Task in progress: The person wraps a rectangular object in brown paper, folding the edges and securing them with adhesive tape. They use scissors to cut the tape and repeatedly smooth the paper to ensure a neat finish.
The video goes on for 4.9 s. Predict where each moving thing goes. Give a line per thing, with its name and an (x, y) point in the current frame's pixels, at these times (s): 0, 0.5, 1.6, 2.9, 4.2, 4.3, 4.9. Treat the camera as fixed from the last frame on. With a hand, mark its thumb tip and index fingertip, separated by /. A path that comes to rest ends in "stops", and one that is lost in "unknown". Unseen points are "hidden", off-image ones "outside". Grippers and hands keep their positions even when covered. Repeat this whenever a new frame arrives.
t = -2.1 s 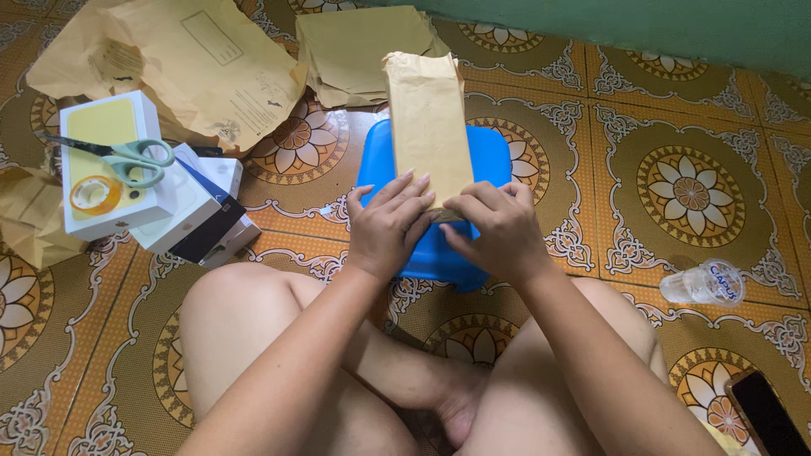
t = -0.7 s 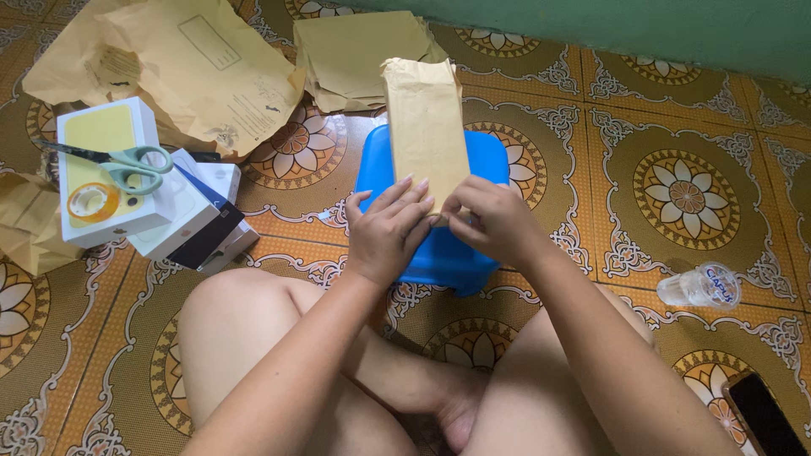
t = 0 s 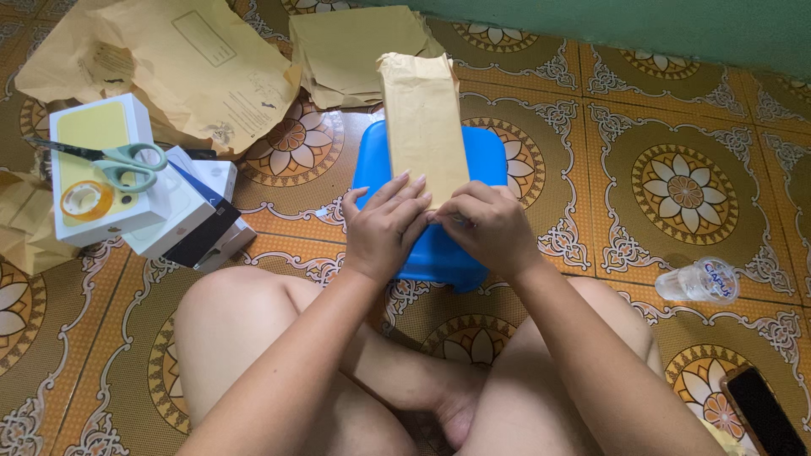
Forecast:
brown paper-wrapped box: (423, 132) (425, 132) (427, 145) (422, 169) stops
yellow adhesive tape roll: (86, 200) (86, 200) (86, 200) (86, 200) (124, 224) (112, 223) (93, 243)
left hand: (428, 214)/(427, 202) (432, 215)/(427, 201) (433, 235)/(425, 196) (268, 226)/(256, 197) (185, 246)/(104, 190) (176, 249)/(109, 186) (124, 249)/(119, 218)
right hand: (437, 217)/(448, 215) (444, 216)/(450, 209) (483, 205)/(486, 209) (309, 231)/(296, 209) (197, 216)/(191, 228) (190, 223)/(177, 234) (182, 244)/(179, 229)

